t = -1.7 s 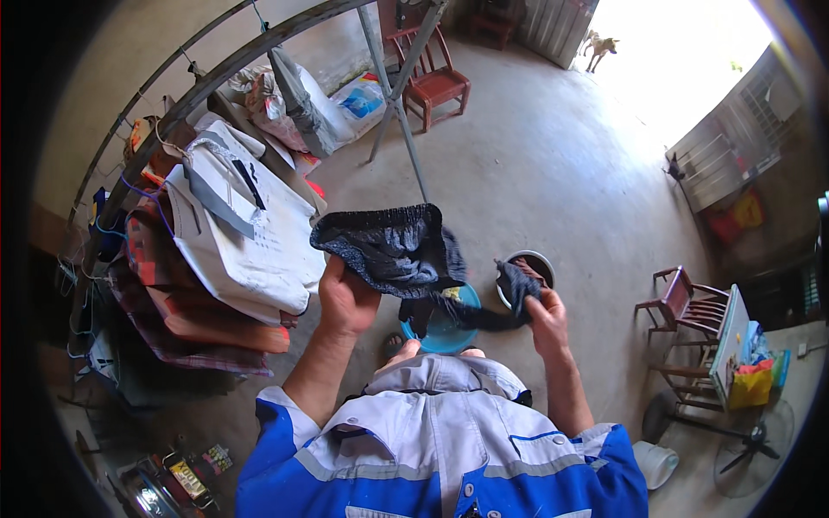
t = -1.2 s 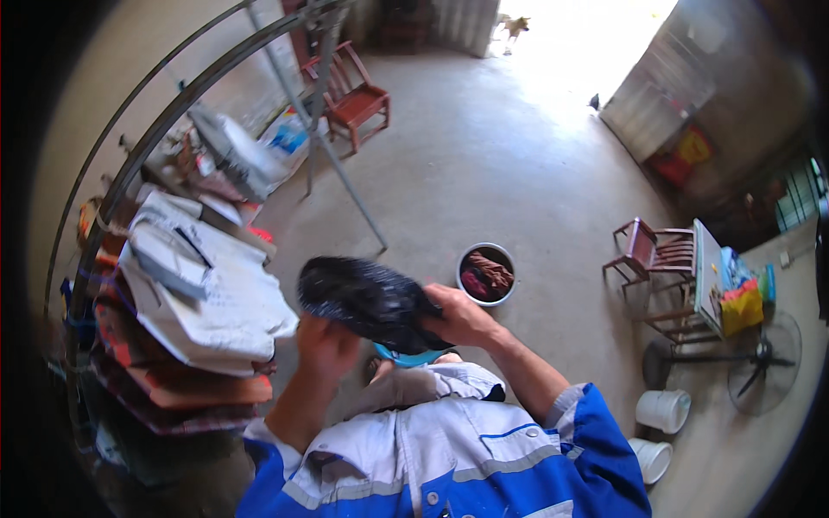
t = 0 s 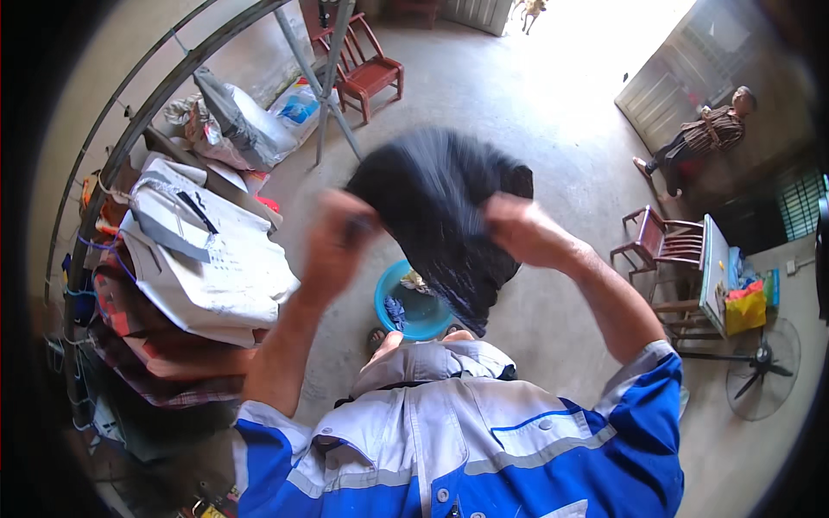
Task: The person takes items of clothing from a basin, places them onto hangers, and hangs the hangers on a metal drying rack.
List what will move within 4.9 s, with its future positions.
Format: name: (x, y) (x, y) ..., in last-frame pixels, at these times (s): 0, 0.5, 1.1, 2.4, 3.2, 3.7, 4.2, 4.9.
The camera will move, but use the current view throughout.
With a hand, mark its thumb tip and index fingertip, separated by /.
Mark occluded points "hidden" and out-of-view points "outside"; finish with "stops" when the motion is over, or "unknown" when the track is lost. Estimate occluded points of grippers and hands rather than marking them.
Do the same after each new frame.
dark navy boxer shorts: (440, 214) (446, 251) (415, 221) (426, 231) (416, 226) (393, 250) (408, 294) (367, 404)
left hand: (366, 235)/(362, 227) (373, 218)/(361, 214) (321, 168)/(329, 165) (334, 210)/(326, 217) (308, 219)/(320, 209) (296, 261)/(304, 253) (333, 342)/(336, 332) (359, 470)/(338, 465)
right hand: (535, 238)/(525, 232) (524, 168)/(519, 160) (531, 205)/(530, 200) (534, 160)/(528, 156) (530, 157)/(527, 153) (511, 195)/(499, 185) (485, 226)/(477, 223) (393, 301)/(381, 303)

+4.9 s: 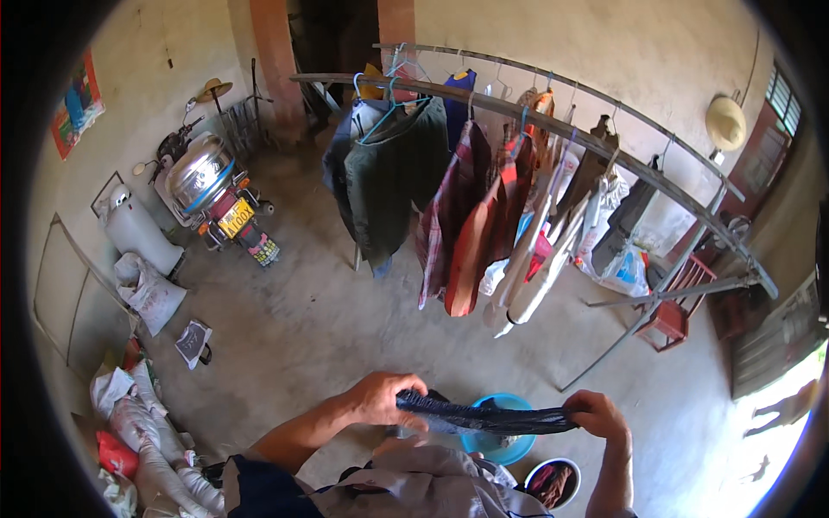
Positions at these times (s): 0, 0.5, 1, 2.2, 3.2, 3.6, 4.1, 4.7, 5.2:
dark navy boxer shorts: (490, 417) (362, 365) (252, 308) (262, 187) stops
light blue wire hanger: hidden hidden hidden (403, 72) (403, 72) (402, 69) (398, 72) (369, 61) (418, 7)
left hand: (423, 417)/(421, 396) (301, 376)/(299, 362) (222, 308)/(224, 300) (236, 185)/(236, 184) (245, 188)/(247, 184) (248, 188)/(249, 182) (248, 190)/(249, 185) (252, 188)/(254, 186) (256, 182)/(257, 178)
right hand: (572, 417)/(566, 409) (453, 370)/(448, 362) (363, 274)/(361, 269) (382, 55)/(386, 56) (390, 91)/(398, 89) (400, 78)/(403, 78) (403, 85)/(407, 87) (377, 25)/(375, 23) (452, 10)/(457, 5)

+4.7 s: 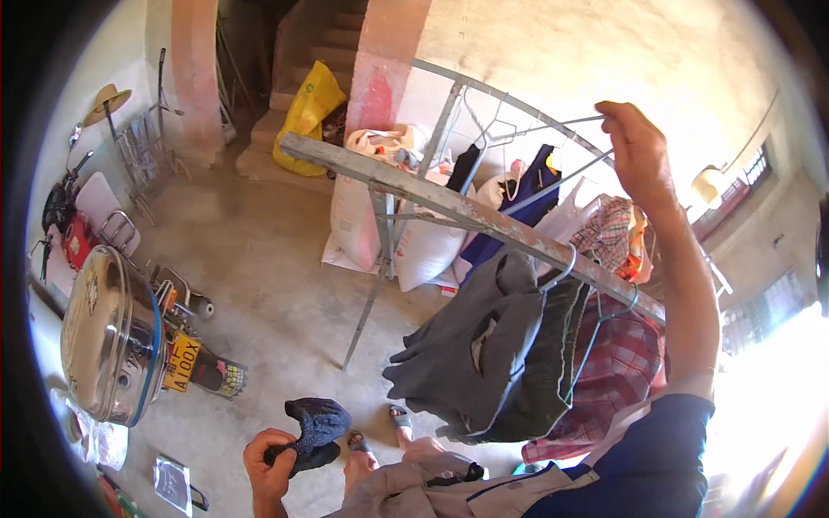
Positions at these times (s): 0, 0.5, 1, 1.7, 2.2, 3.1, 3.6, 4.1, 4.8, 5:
dark navy boxer shorts: (313, 434) (346, 464) (467, 514) outside outside outside outside outside outside outside
light blue wire hanger: (525, 166) (651, 114) (571, 426) outside outside outside outside outside outside outside
left hand: (291, 454)/(288, 446) (311, 461)/(311, 455) (443, 507)/(448, 502) outside outside outside outside outside outside outside
right hand: (612, 125)/(602, 111) (742, 242)/(741, 226) (678, 417)/(678, 410) outside outside outside outside outside outside outside

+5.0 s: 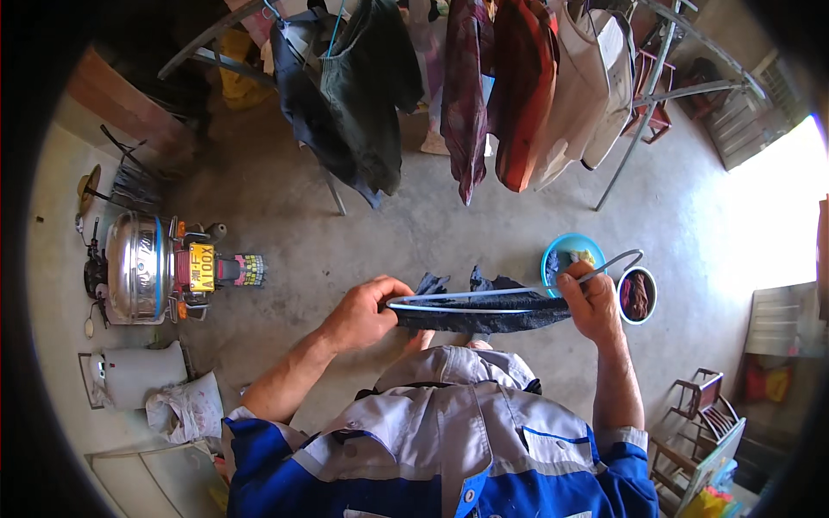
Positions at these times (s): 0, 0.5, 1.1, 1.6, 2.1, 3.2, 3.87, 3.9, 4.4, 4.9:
dark navy boxer shorts: (479, 310) (476, 297) (475, 290) (484, 279) (485, 269) (499, 300) (499, 300) (499, 300) (487, 295) (488, 297)
light blue wire hanger: (505, 299) (498, 280) (500, 278) (499, 260) (498, 260) (520, 304) (518, 309) (518, 309) (516, 298) (512, 296)
left hand: (391, 313)/(408, 296) (377, 273)/(383, 259) (400, 290)/(407, 278) (405, 290)/(406, 281) (406, 291)/(409, 282) (443, 323)/(439, 311) (439, 336)/(440, 324) (437, 339)/(439, 326) (409, 302)/(416, 296) (411, 323)/(413, 316)
right hand: (561, 279)/(562, 288) (556, 275)/(561, 281) (523, 273)/(533, 273) (526, 266)/(533, 247) (538, 271)/(548, 231) (536, 296)/(548, 290) (538, 305)/(550, 298) (536, 306)/(548, 298) (539, 299)/(550, 294) (531, 296)/(541, 291)

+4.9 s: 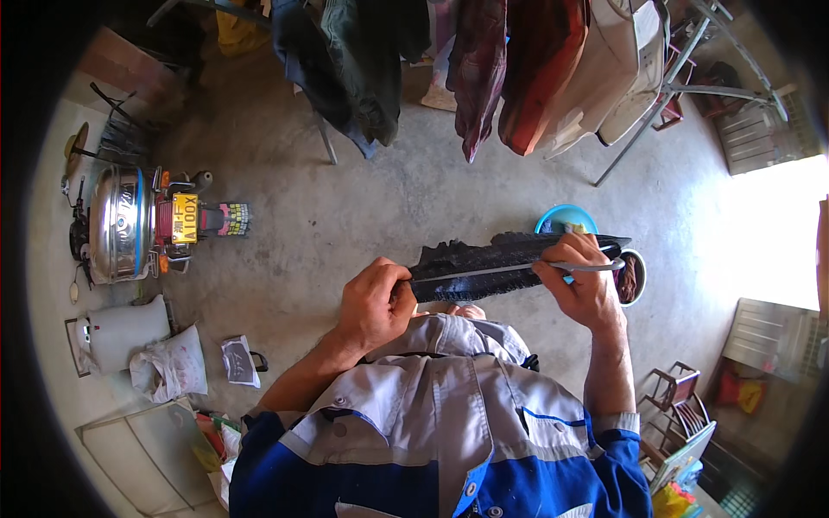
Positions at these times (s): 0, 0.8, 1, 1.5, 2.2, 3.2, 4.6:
dark navy boxer shorts: (490, 265) (443, 276) (455, 254) (459, 220) (415, 191) (369, 161) (431, 73)
light blue wire hanger: (516, 268) (495, 253) (481, 231) (446, 182) (389, 157) (358, 80) outside
left hand: (402, 286)/(406, 279) (410, 280)/(409, 265) (397, 264)/(402, 254) (364, 230)/(369, 218) (317, 226)/(318, 217) (324, 143)/(321, 130) outside
right hand: (536, 271)/(547, 266) (481, 270)/(491, 260) (535, 243)/(548, 217) (592, 209)/(600, 196) (498, 240)/(493, 249) (493, 308)/(494, 309) (486, 309)/(489, 311)

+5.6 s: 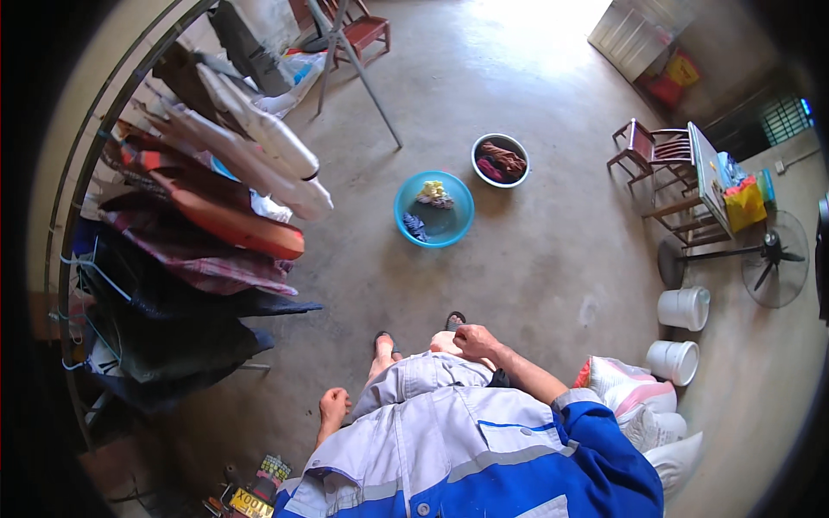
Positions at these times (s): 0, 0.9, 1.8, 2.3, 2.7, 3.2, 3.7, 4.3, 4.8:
blue-purple underwear: (414, 227) (414, 227) (414, 227) (414, 227) (414, 224) (438, 199) (422, 195) (412, 139) (426, 142)
left hand: (342, 391)/(343, 391) (367, 312)/(369, 316) (437, 283)/(411, 281) (429, 284)/(401, 282) (428, 282)/(399, 278) (430, 287)/(409, 287) (411, 210)/(422, 217) (372, 149)/(378, 135) (417, 99)/(409, 92)
right hand: (453, 341)/(456, 341) (508, 305)/(509, 310) (457, 248)/(459, 250) (432, 241)/(438, 242) (424, 235)/(429, 241) (445, 206)/(445, 210) (448, 178)/(441, 179) (493, 126)/(478, 125) (466, 149)/(458, 149)

